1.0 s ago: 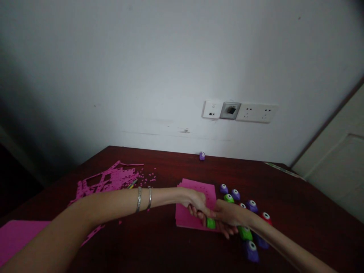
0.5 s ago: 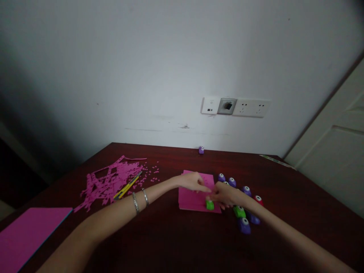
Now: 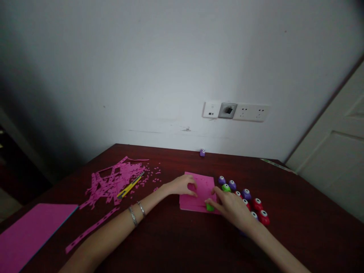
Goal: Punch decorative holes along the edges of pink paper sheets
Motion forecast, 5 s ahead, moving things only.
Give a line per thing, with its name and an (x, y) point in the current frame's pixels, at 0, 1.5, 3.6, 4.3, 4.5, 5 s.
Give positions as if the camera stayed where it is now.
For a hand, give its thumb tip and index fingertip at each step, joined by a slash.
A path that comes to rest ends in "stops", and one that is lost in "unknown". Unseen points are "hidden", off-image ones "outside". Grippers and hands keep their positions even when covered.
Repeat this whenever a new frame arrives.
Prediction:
green craft punch: (210, 206) (234, 181) (248, 184) stops
purple craft punch: (202, 154) (202, 154) (202, 152) (203, 151) (201, 149) (195, 158)
left hand: (198, 197)/(197, 189) (198, 197)/(197, 189) (203, 157)/(201, 154) (204, 155)/(200, 154) (202, 152)/(199, 152) (196, 161)/(192, 160)
right hand: (210, 199)/(214, 198) (232, 183)/(240, 191) (220, 197)/(222, 204) (221, 197)/(222, 204) (222, 196)/(222, 204) (210, 195)/(205, 196)

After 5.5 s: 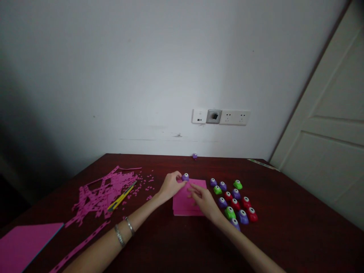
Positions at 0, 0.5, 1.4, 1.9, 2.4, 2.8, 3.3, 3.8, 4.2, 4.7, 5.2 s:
purple craft punch: (185, 177) (188, 181) (194, 182) (198, 184) (197, 201) (198, 201) (197, 203) (208, 193) (208, 200) stops
pink paper sheet with punched holes: (188, 197) (188, 197) (188, 197) (188, 197) (188, 197) (188, 197) (190, 194) (185, 188) (185, 186) (187, 187) (188, 188)
left hand: (185, 181)/(184, 180) (189, 186)/(188, 183) (187, 192)/(193, 184) (179, 188)/(178, 181) (179, 192)/(174, 184) (179, 192)/(174, 185) (179, 187)/(179, 182) (173, 176)/(173, 177) (174, 176)/(174, 178) (176, 178)/(176, 179) (177, 178)/(176, 179)
right hand: (190, 193)/(187, 183) (186, 194)/(184, 185) (192, 185)/(192, 185) (197, 185)/(196, 185) (197, 203)/(197, 207) (197, 204)/(197, 208) (197, 207)/(195, 207) (207, 199)/(207, 193) (206, 202)/(210, 204) (208, 203)/(213, 208) (208, 203)/(213, 209)

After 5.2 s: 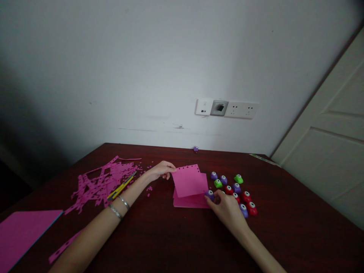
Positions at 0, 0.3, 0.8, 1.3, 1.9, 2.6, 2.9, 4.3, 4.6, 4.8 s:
purple craft punch: (210, 195) (210, 195) (211, 194) (212, 194) (214, 193) (207, 195) (202, 198) (200, 199) stops
pink paper sheet with punched holes: (188, 180) (188, 181) (189, 181) (190, 181) (190, 182) (189, 183) (189, 185) (192, 189) stops
left hand: (177, 171)/(177, 172) (177, 171)/(176, 172) (177, 172)/(176, 172) (177, 173)/(177, 173) (177, 174)/(177, 173) (178, 174)/(178, 174) (180, 174)/(179, 174) (188, 195)/(194, 188) (189, 190)/(194, 187) (192, 178)/(190, 181)
right hand: (208, 196)/(213, 202) (209, 196)/(214, 202) (210, 195)/(214, 201) (211, 195)/(216, 200) (212, 193)/(217, 198) (208, 198)/(210, 200) (203, 199)/(206, 204) (202, 204)/(203, 204) (202, 203)/(204, 200) (204, 194)/(208, 200)

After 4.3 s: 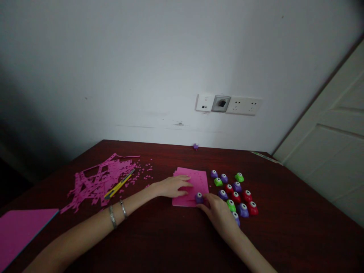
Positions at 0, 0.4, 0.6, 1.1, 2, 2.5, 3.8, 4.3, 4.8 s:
left hand: (187, 194)/(194, 187) (188, 189)/(193, 186) (191, 177)/(190, 179) (203, 185)/(195, 196) (205, 198)/(192, 203) (202, 197)/(190, 201) (191, 189)/(189, 186) (188, 182)/(189, 185) (188, 181)/(190, 185)
right hand: (201, 203)/(202, 203) (201, 203)/(204, 199) (204, 194)/(208, 200) (198, 192)/(211, 198) (197, 198)/(211, 202) unknown

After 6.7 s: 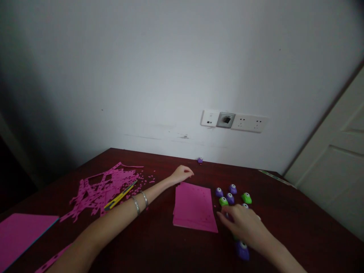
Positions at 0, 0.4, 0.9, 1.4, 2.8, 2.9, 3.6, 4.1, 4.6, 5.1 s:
purple craft punch: (200, 161) (200, 159) (202, 159) (202, 160) (194, 188) (196, 188) (204, 199) (202, 214) (202, 212) (211, 209)
left hand: (191, 174)/(194, 176) (201, 163)/(199, 161) (203, 161)/(200, 160) (203, 163)/(200, 164) (192, 193)/(198, 188) (189, 195)/(198, 186) (182, 192)/(183, 187) (181, 198)/(177, 185) (180, 196)/(176, 190) (182, 186)/(181, 187)
right hand: (221, 212)/(226, 222) (219, 227)/(221, 238) (221, 225)/(223, 236) (221, 224)/(223, 236) (195, 200)/(195, 184) (197, 198)/(197, 184) (204, 204)/(202, 196) (203, 219)/(199, 211) (203, 220)/(199, 212) (211, 216)/(208, 208)

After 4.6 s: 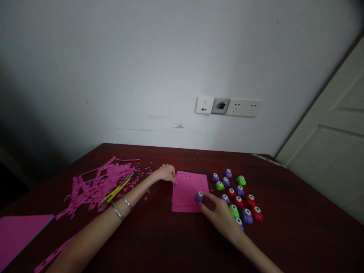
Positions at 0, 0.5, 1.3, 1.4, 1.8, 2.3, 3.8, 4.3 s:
purple craft punch: (199, 197) (207, 193) (212, 194) (212, 195) (213, 193) (214, 193) (201, 202) (199, 202)
pink paper sheet with punched holes: (191, 190) (190, 185) (192, 177) (192, 177) (193, 176) (193, 177) (193, 187) (192, 189)
left hand: (177, 185)/(173, 179) (179, 174)/(178, 176) (179, 169)/(179, 171) (180, 170)/(179, 171) (180, 170)/(180, 171) (180, 170)/(180, 171) (183, 176)/(181, 178) (183, 180)/(180, 182)
right hand: (201, 204)/(197, 197) (207, 200)/(205, 192) (211, 198)/(212, 197) (211, 198)/(212, 198) (212, 197)/(214, 197) (213, 196)/(215, 197) (202, 206)/(205, 207) (200, 207)/(203, 206)

